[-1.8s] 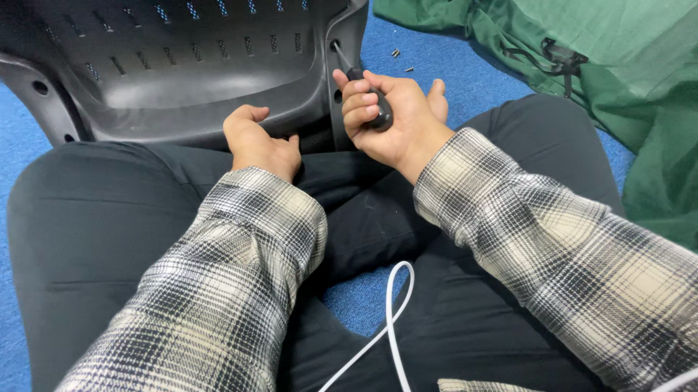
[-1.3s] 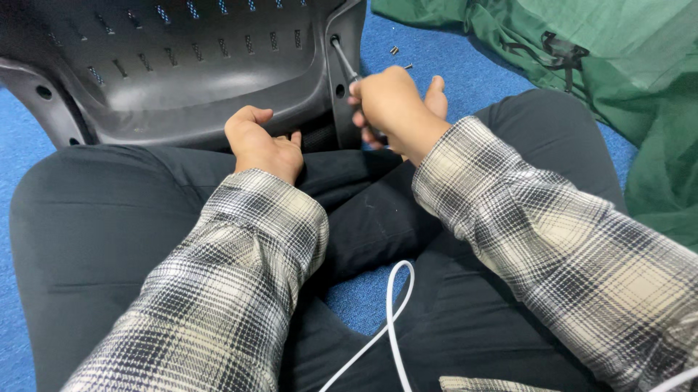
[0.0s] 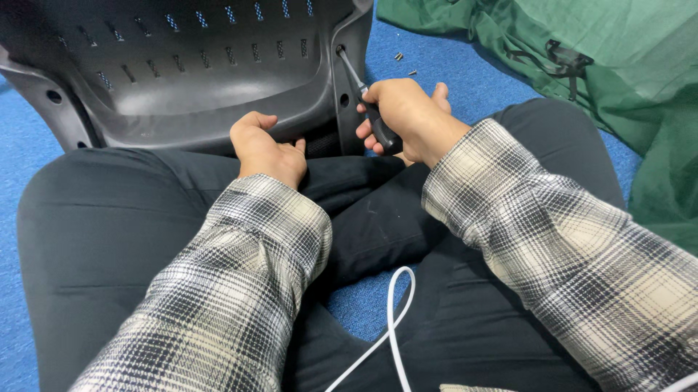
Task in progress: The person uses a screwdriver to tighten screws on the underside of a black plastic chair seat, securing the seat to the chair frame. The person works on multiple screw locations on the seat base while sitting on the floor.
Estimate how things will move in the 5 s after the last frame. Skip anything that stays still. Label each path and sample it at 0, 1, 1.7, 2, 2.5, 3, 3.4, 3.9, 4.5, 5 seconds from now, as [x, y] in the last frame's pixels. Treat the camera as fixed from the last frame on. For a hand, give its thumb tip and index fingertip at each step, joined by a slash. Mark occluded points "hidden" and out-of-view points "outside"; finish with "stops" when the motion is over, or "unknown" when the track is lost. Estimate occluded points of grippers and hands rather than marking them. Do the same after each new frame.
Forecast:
black-handled screwdriver: [369, 103] [366, 101] [359, 92] [359, 98] [362, 99] [369, 100] [363, 86] [370, 93] [367, 99] [371, 95]
right hand: [373, 91]/[366, 113] [368, 86]/[362, 110] [355, 69]/[344, 94] [344, 78]/[342, 101] [364, 80]/[352, 96] [364, 87]/[358, 105] [371, 94]/[380, 108] [379, 76]/[357, 96] [364, 89]/[360, 108] [372, 80]/[363, 97]

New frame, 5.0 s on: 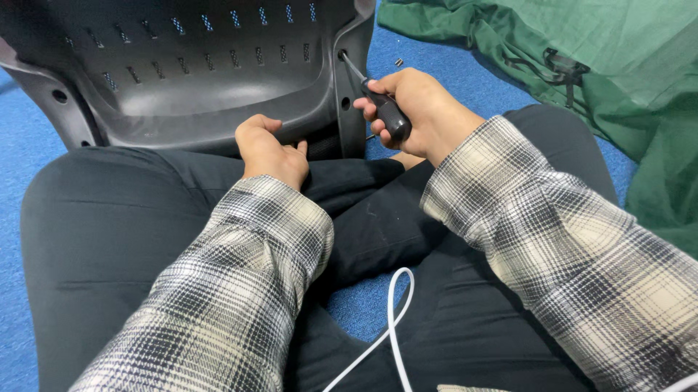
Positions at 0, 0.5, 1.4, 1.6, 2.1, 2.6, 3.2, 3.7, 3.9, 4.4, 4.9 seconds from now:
right hand: [376, 84]/[367, 100] [376, 78]/[366, 100] [360, 101]/[365, 116] [366, 80]/[363, 94] [370, 92]/[361, 110] [367, 92]/[359, 111] [361, 86]/[357, 110] [366, 82]/[354, 105] [364, 89]/[361, 108] [362, 82]/[354, 101] [360, 82]/[353, 103]

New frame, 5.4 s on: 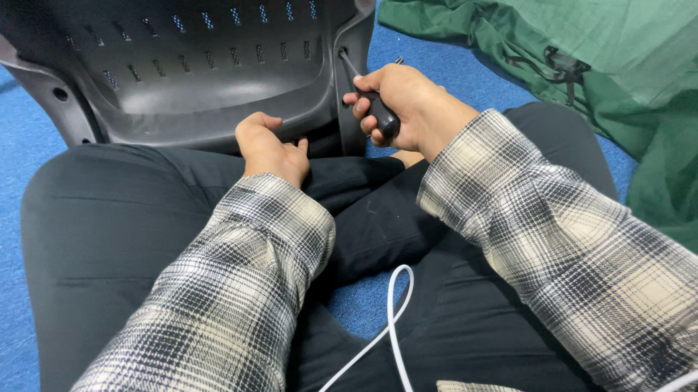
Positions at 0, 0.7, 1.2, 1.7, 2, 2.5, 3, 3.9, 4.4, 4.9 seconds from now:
right hand: [361, 79]/[353, 100] [362, 86]/[355, 111] [362, 71]/[349, 86] [363, 87]/[359, 112] [369, 82]/[355, 108] [365, 82]/[355, 112] [365, 83]/[360, 112] [361, 88]/[356, 111] [360, 90]/[355, 111] [363, 91]/[357, 119]

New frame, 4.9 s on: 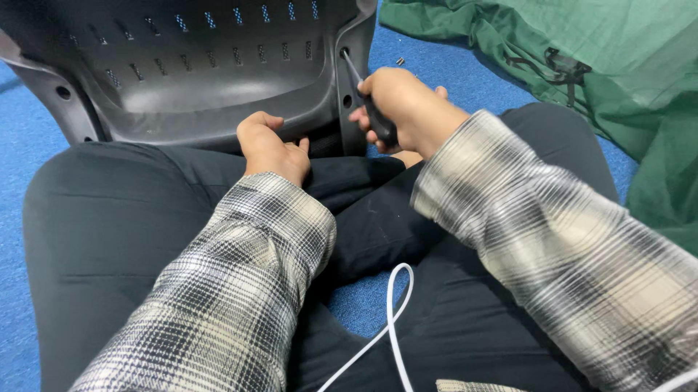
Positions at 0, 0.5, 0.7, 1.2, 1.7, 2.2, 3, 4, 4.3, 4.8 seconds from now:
black-handled screwdriver: [369, 101] [372, 91] [367, 98] [366, 99] [374, 102] [369, 99] [367, 101] [367, 100] [373, 84] [374, 97]
right hand: [364, 90]/[358, 119] [364, 69]/[356, 89] [362, 84]/[363, 107] [359, 79]/[355, 98] [372, 97]/[361, 110] [368, 85]/[354, 100] [367, 85]/[356, 102] [366, 83]/[354, 102] [365, 64]/[363, 79] [375, 86]/[355, 102]

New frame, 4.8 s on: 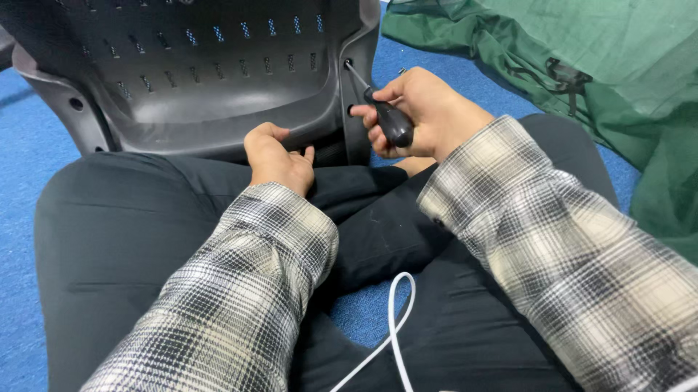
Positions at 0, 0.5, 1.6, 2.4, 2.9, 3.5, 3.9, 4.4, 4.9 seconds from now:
right hand: [380, 96]/[360, 111] [365, 103]/[367, 114] [388, 95]/[385, 120] [382, 109]/[391, 122] [377, 98]/[372, 120] [377, 93]/[372, 115] [373, 76]/[364, 93] [370, 95]/[359, 115] [368, 108]/[373, 119]

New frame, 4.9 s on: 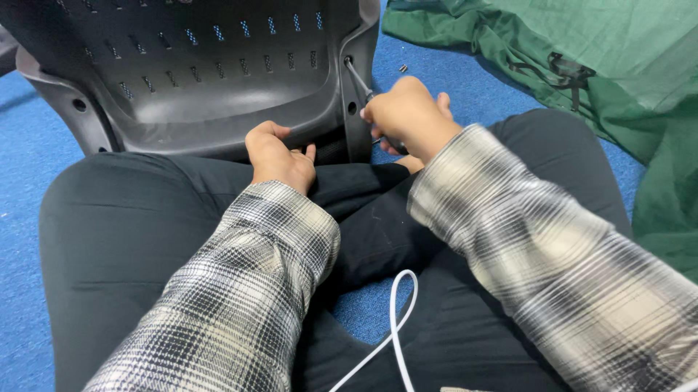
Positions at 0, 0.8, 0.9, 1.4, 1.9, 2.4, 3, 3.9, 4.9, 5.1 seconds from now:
black-handled screwdriver: [373, 102] [389, 100] [386, 100] [381, 103] [382, 104] [382, 102] [384, 101] [394, 83] [373, 93] [387, 95]
right hand: [368, 106]/[373, 117] [384, 88]/[381, 107] [381, 89]/[380, 108] [370, 91]/[374, 114] [373, 90]/[374, 114] [371, 87]/[373, 110] [370, 90]/[374, 112] [391, 67]/[384, 81] [369, 96]/[376, 118] [374, 79]/[376, 99]

